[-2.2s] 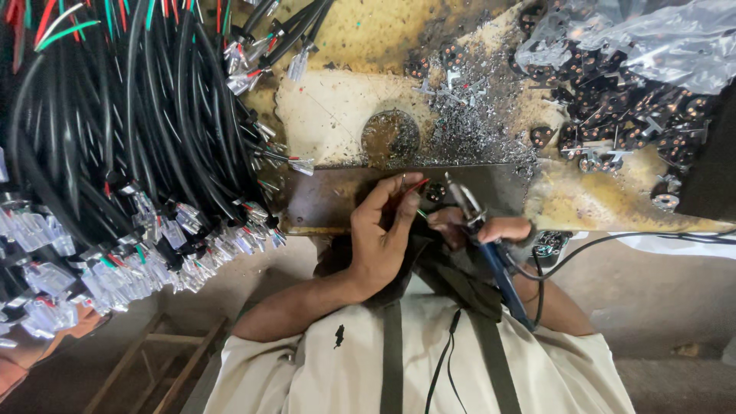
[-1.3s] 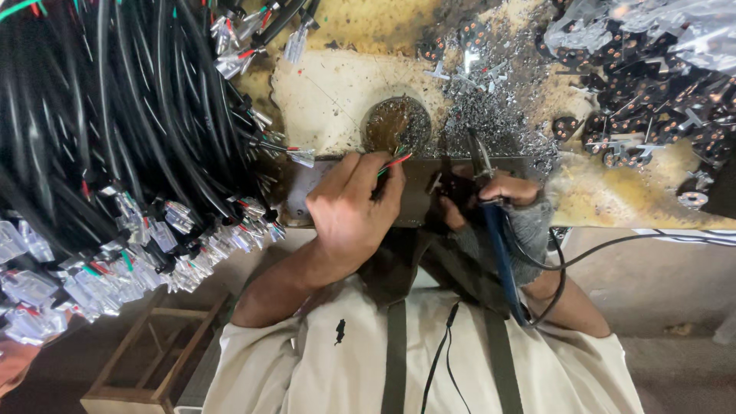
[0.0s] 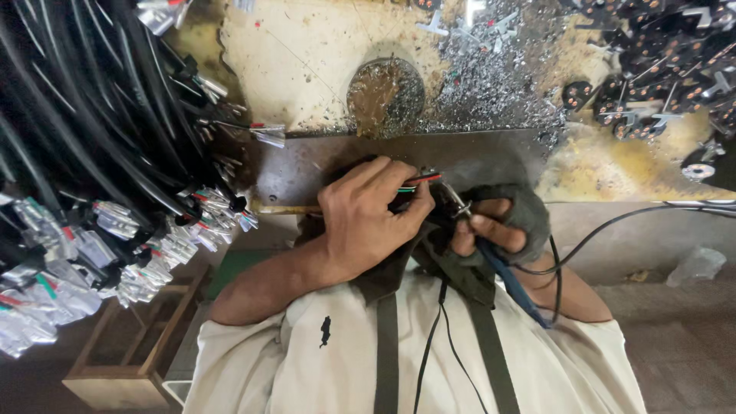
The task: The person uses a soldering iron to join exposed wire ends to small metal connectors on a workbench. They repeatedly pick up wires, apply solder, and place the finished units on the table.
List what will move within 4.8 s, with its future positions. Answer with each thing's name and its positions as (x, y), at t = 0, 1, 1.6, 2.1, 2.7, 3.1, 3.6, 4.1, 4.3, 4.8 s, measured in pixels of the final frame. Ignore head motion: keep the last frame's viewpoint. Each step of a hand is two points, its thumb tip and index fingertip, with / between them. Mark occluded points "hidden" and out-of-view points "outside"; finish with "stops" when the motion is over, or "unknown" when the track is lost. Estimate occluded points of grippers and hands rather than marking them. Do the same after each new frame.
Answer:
blue soldering iron: (492, 253) (504, 249) (491, 239) (497, 240) (488, 192) (490, 193) (483, 215) (477, 201) (480, 205) (463, 215)
black cable with colored wire ends: (403, 193) (408, 193) (407, 187) (408, 185) (404, 179) (391, 189) (382, 189) (380, 194) (351, 158) (376, 192)
small round black connector: (424, 175) (424, 175) (424, 175) (424, 175) (428, 171) (430, 168) (433, 165) (403, 159) (391, 157) (413, 186)
left hand: (422, 182)/(413, 176) (428, 183)/(417, 179) (427, 176)/(415, 171) (426, 174)/(417, 169) (424, 178)/(410, 162) (419, 173)/(417, 162) (412, 185)/(414, 165) (404, 172)/(399, 167) (373, 132)/(360, 148) (398, 173)/(391, 170)
right hand: (464, 217)/(483, 222) (470, 220)/(490, 222) (469, 212)/(479, 205) (460, 214)/(474, 206) (427, 161)/(438, 151) (430, 163)/(431, 149) (457, 171)/(414, 175) (419, 166)/(424, 162) (422, 171)/(456, 166) (410, 191)/(443, 188)

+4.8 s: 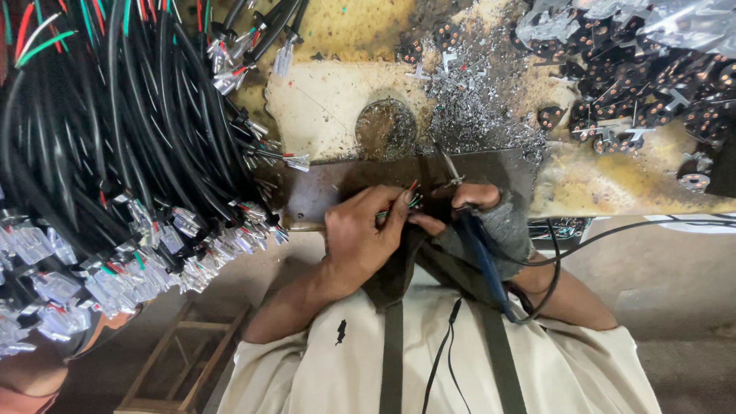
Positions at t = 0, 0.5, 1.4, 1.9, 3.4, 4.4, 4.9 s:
blue soldering iron: (474, 236) (477, 234) (491, 265) (499, 267) (491, 257) (488, 225) (505, 219)
black cable with colored wire ends: (389, 213) (391, 217) (410, 214) (413, 215) (410, 210) (407, 206) (418, 207)
small round black connector: (415, 201) (418, 200) (423, 195) (423, 195) (420, 192) (420, 193) (431, 190)
left hand: (407, 195)/(401, 193) (410, 216)/(407, 208) (423, 204)/(410, 205) (423, 204)/(410, 205) (420, 203)/(407, 201) (419, 199)/(405, 199) (428, 203)/(414, 204)
right hand: (424, 216)/(454, 211) (430, 215)/(454, 215) (467, 233)/(479, 232) (476, 233)/(487, 232) (458, 232)/(479, 217) (485, 220)/(479, 192) (450, 194)/(495, 176)

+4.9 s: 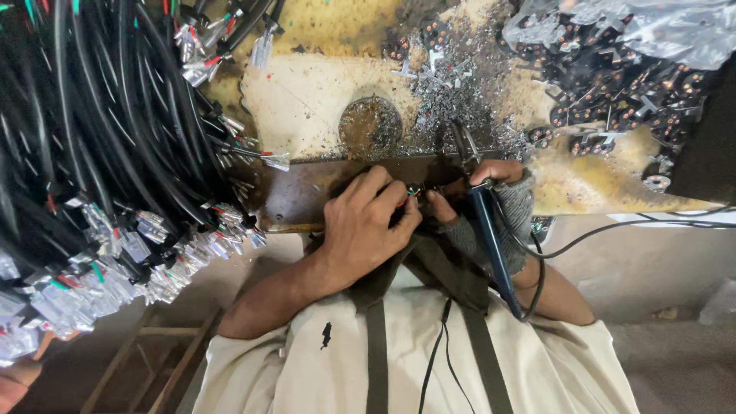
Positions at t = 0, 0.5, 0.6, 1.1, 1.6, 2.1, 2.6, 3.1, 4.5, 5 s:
blue soldering iron: (485, 219) (468, 225) (466, 225) (467, 218) (485, 221) (515, 208) (517, 206) (517, 212) (486, 217) (482, 224)
black cable with colored wire ends: (399, 207) (394, 205) (384, 207) (387, 165) (390, 119) (393, 69) (402, 123) hidden hidden hidden
black cable with colored wire ends: hidden hidden hidden hidden (273, 121) (406, 225) (413, 213) (413, 216) (402, 201) (376, 211)
black cable with colored wire ends: hidden hidden hidden hidden hidden (337, 46) (304, 98) hidden hidden hidden
left hand: (410, 202)/(396, 204) (410, 202)/(396, 200) (403, 204)/(384, 192) (254, 139)/(205, 123) (300, 197)/(275, 183) (390, 251)/(389, 233) (377, 28)/(368, 1) outside (407, 203)/(403, 191) (402, 203)/(397, 193)
right hand: (432, 193)/(476, 176) (427, 189)/(459, 185) (425, 191)/(458, 185) (427, 180)/(460, 173) (438, 193)/(461, 181) (460, 173)/(503, 158) (459, 175)/(463, 170) (462, 178)/(503, 167) (423, 186)/(421, 178) (421, 199)/(422, 196)

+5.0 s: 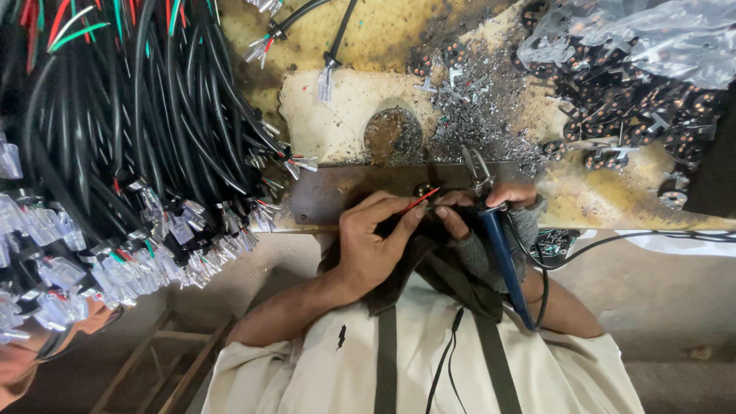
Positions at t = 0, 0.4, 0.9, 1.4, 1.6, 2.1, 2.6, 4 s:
blue soldering iron: (497, 237) (489, 239) (489, 243) (467, 249) (487, 252) (487, 276) (495, 278) (521, 259)
black cable with colored wire ends: (393, 219) (374, 200) (386, 215) (384, 222) (393, 222) (403, 218) stops
left hand: (419, 210)/(415, 200) (390, 186)/(383, 181) (410, 206)/(400, 202) (410, 212)/(402, 205) (420, 212)/(411, 207) (425, 212)/(416, 204) stops
right hand: (438, 211)/(438, 208) (433, 212)/(430, 200) (450, 219)/(467, 222) (440, 215)/(430, 229) (459, 229)/(494, 209) (464, 251)/(475, 255) (470, 254)/(485, 254) (479, 244)/(496, 220)

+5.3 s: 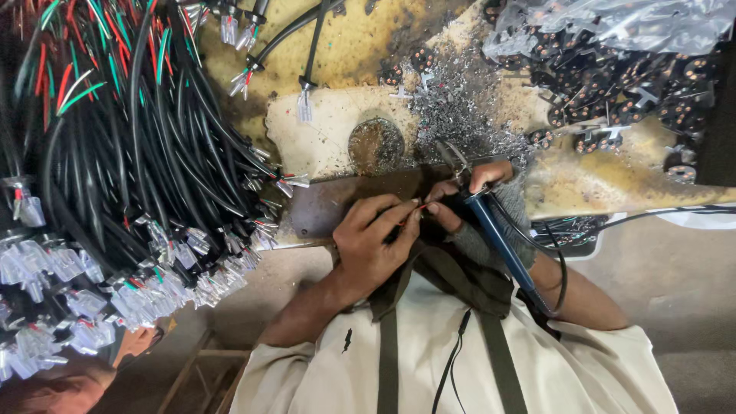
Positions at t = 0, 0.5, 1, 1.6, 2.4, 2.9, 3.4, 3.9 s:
blue soldering iron: (490, 230) (476, 243) (454, 249) (469, 244) (508, 274) (534, 273) (506, 292) (509, 275)
black cable with colored wire ends: (398, 224) (355, 194) (396, 218) (406, 223) (404, 229) (408, 229) (407, 227) (401, 225)
small round black connector: hidden (385, 191) (413, 208) (416, 208) stops
left hand: (415, 214)/(408, 202) (371, 177)/(360, 188) (401, 215)/(399, 211) (406, 219)/(403, 215) (419, 220)/(409, 221) (423, 215)/(408, 220) (422, 215)/(407, 220) (417, 213)/(401, 219)
right hand: (432, 210)/(441, 198) (419, 216)/(418, 211) (423, 220)/(430, 239) (439, 222)/(445, 227) (480, 239)/(495, 228) (493, 245)/(509, 235) (465, 258)/(467, 256) (468, 253)/(479, 246)

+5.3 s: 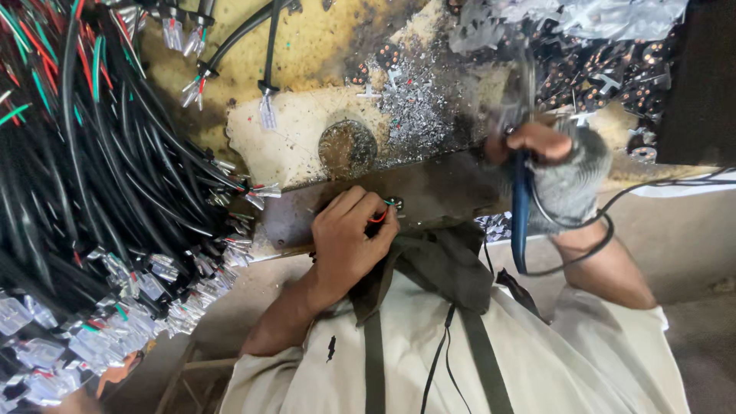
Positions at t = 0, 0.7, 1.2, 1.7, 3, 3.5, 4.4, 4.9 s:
blue soldering iron: (521, 190) (471, 231) (476, 222) (473, 223) (509, 213) (490, 219) (489, 214) (482, 230)
black cable with colored wire ends: (376, 222) (386, 216) (392, 214) (381, 218) (255, 32) (255, 32) (255, 32) hidden
black cable with colored wire ends: hidden hidden hidden hidden (419, 201) (400, 232) (388, 223) (342, 207)
small round black connector: (394, 204) (402, 199) (406, 194) (410, 194) hidden hidden hidden hidden
left hand: (392, 209)/(378, 217) (399, 203)/(387, 210) (406, 201)/(393, 206) (403, 209)/(376, 190) (370, 245)/(381, 219) (397, 249)/(386, 244) (401, 216)/(395, 207) (356, 186)/(346, 185)
right hand: (527, 138)/(511, 143) (435, 189)/(436, 178) (426, 195)/(457, 176) (423, 193)/(455, 173) (466, 187)/(490, 172) (436, 192)/(467, 174) (425, 202)/(430, 198) (426, 203)/(448, 183)

